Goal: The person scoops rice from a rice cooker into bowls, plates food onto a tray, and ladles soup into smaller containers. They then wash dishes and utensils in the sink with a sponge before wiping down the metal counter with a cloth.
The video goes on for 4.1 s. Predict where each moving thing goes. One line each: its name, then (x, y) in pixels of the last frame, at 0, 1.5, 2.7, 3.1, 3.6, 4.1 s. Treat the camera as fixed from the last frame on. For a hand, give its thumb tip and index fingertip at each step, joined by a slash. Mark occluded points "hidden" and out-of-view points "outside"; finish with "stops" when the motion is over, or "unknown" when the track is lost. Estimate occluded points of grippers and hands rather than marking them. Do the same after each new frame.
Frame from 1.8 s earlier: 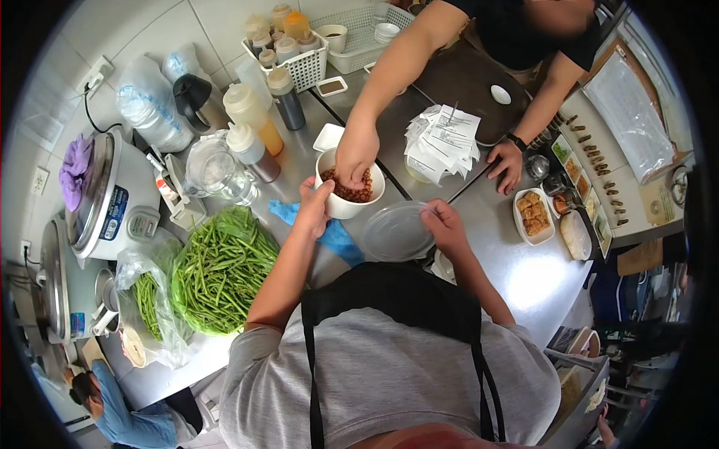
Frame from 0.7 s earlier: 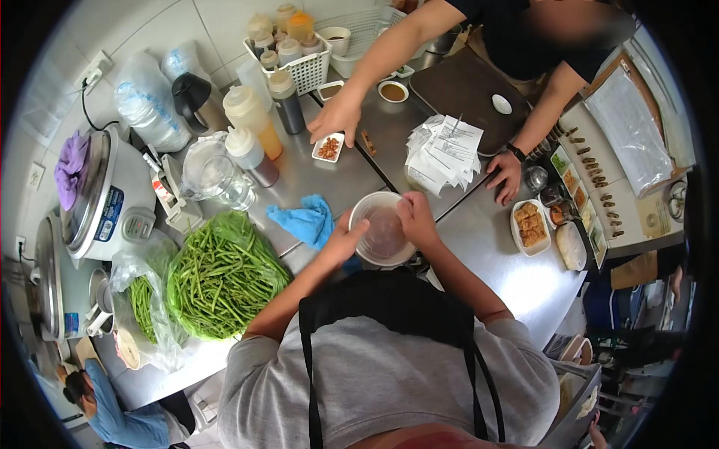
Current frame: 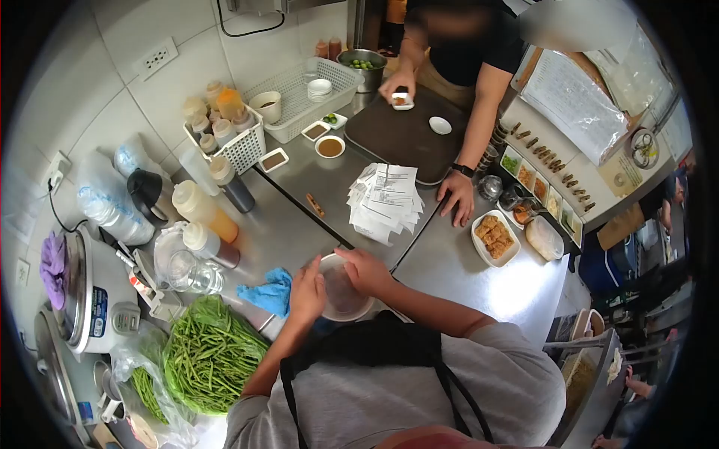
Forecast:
white round tub of nuts: (343, 290) (156, 133) (169, 148) (179, 162) (182, 169) (182, 169)
clear round plastic lid: (343, 287) (150, 125) (167, 144) (178, 157) (180, 164) (180, 164)
left hand: (319, 276)/(316, 258) (139, 141)/(142, 143) (149, 141)/(147, 142) (165, 155)/(161, 152) (175, 165)/(175, 160) (337, 162)/(340, 136)
right hand: (348, 264)/(338, 250) (396, 256)/(395, 255) (398, 255)/(398, 254) (395, 253)/(396, 249) (399, 261)/(404, 262) (397, 253)/(397, 253)

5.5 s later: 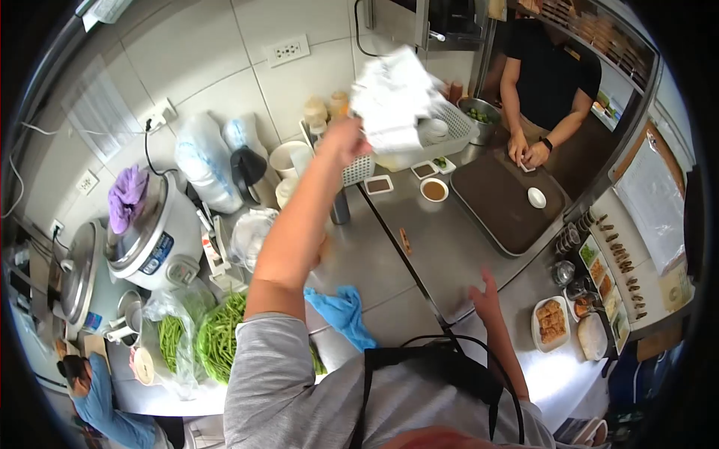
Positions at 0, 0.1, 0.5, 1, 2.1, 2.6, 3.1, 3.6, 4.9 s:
stack of paper receipts on a spike holder: (395, 99) (346, 76) (267, 96) (281, 122) stops
wooden clothespin: (406, 241) (406, 241) (406, 241) (406, 241) (419, 252) (514, 301) (621, 289) (638, 291) hidden
white square plate of fried food: (550, 323) (550, 323) (550, 323) (550, 323) (550, 323) (550, 323) (550, 323) (550, 323) (540, 313)
left hand: (364, 120)/(367, 118) (318, 99)/(323, 100) (259, 121)/(255, 118) (263, 128)/(262, 134) (417, 258)/(419, 266) (509, 305)/(508, 303) (481, 302)/(480, 292) (480, 301)/(479, 294) (388, 293)/(377, 287)
right hand: (471, 289)/(484, 270) (469, 300)/(481, 283) (460, 311)/(463, 299) (460, 310)/(462, 300) (470, 301)/(470, 292) (518, 303)/(516, 295) (625, 292)/(622, 290) (634, 295)/(637, 291) (546, 334)/(543, 331)

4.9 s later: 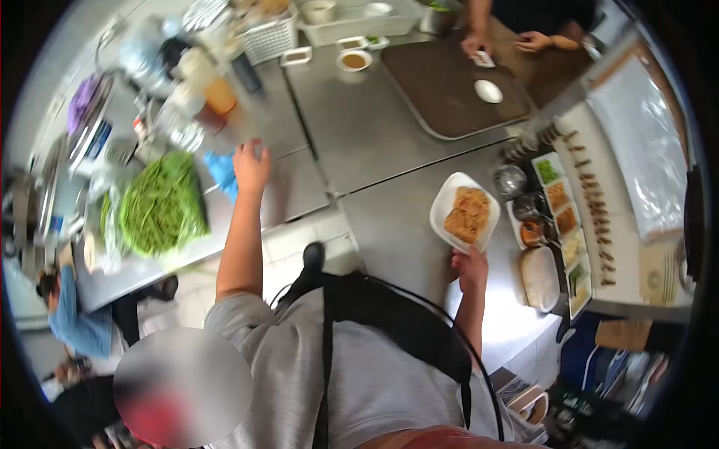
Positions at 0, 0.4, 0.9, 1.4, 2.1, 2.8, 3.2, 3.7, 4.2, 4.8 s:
white square plate of fried food: (465, 214) (437, 183) (438, 180) (439, 181) (434, 185) (433, 212) (433, 206) (433, 207) (434, 215) (444, 220)
blue cloth: (222, 171) (228, 163) (374, 204) (469, 240) (462, 224) (488, 205) (459, 246) (458, 251) (476, 258) (459, 263)
left hand: (266, 149)/(257, 142) (252, 170)/(238, 157) (378, 222)/(380, 213) (405, 173)/(400, 181) (399, 179)/(401, 172) (403, 189)/(412, 180) (400, 192)/(405, 183) (399, 194)/(403, 184) (401, 211)/(404, 206) (417, 193)/(415, 201)
right hand: (472, 245)/(470, 241) (447, 214)/(442, 211) (412, 237)/(406, 229) (497, 229)/(494, 224) (463, 175)/(462, 173) (447, 172)/(445, 167) (473, 216)/(471, 211) (471, 229)/(467, 225) (445, 263)/(440, 259) (476, 252)/(474, 242)

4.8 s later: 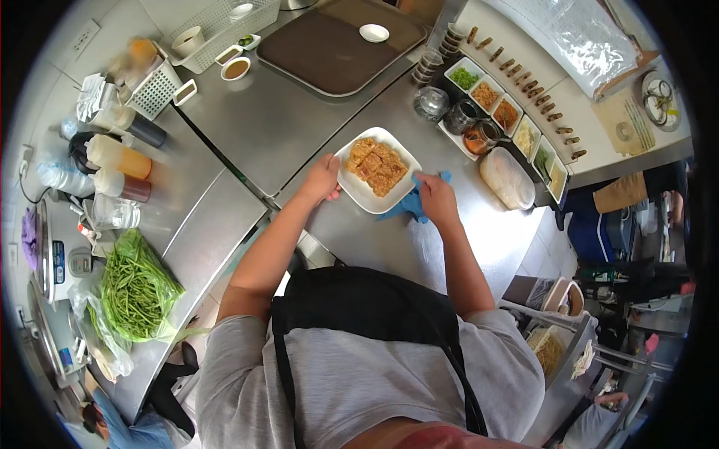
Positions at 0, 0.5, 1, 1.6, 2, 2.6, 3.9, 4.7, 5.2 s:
white square plate of fried food: (377, 169) (375, 173) (374, 171) (411, 193) (404, 167) (412, 161) stops
blue cloth: (413, 202) (415, 206) (420, 200) (443, 209) (458, 216) (452, 211) (474, 206) (379, 199) (272, 173)
left hand: (338, 157)/(342, 166) (340, 185)/(344, 181) (343, 189)/(344, 184) (366, 203)/(373, 184) (368, 177)/(373, 162) (377, 154)/(380, 162) (357, 171)/(361, 168) (256, 310)/(263, 298) (228, 363)/(225, 347)
right hand: (424, 184)/(418, 176) (419, 169)/(415, 164) (437, 189)/(429, 180) (422, 188)/(405, 182) (461, 222)/(465, 204) (450, 219)/(456, 203) (472, 220)/(482, 208) (364, 232)/(366, 212) (265, 206)/(260, 193)

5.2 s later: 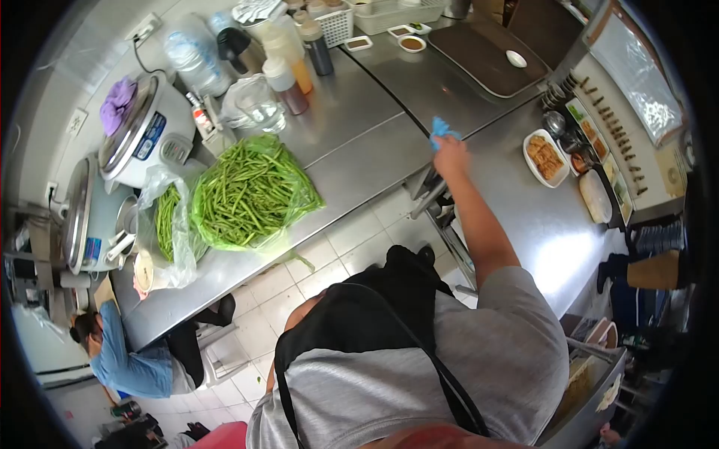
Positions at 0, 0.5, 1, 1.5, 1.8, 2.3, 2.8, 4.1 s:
blue cloth: (442, 132) (380, 113) (334, 128) stops
left hand: (339, 298)/(335, 282) (340, 230)/(343, 221) (332, 163)/(343, 165) unknown
right hand: (442, 151)/(438, 140) (389, 115)/(384, 101) (367, 83)/(359, 76) (342, 98)/(337, 97) (346, 94)/(344, 96) (345, 92)/(343, 93) (246, 237)/(250, 239) outside

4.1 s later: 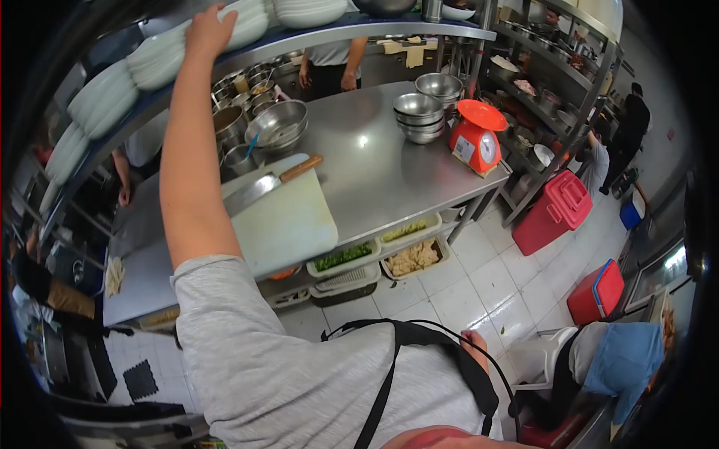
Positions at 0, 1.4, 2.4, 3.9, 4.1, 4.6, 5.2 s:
empty white square dish: (230, 25) (542, 292) outside hidden hidden hidden hidden
left hand: (238, 16)/(225, 12) (553, 289)/(534, 267) outside outside stops
right hand: (461, 337)/(463, 335) (493, 399)/(483, 388) outside unknown

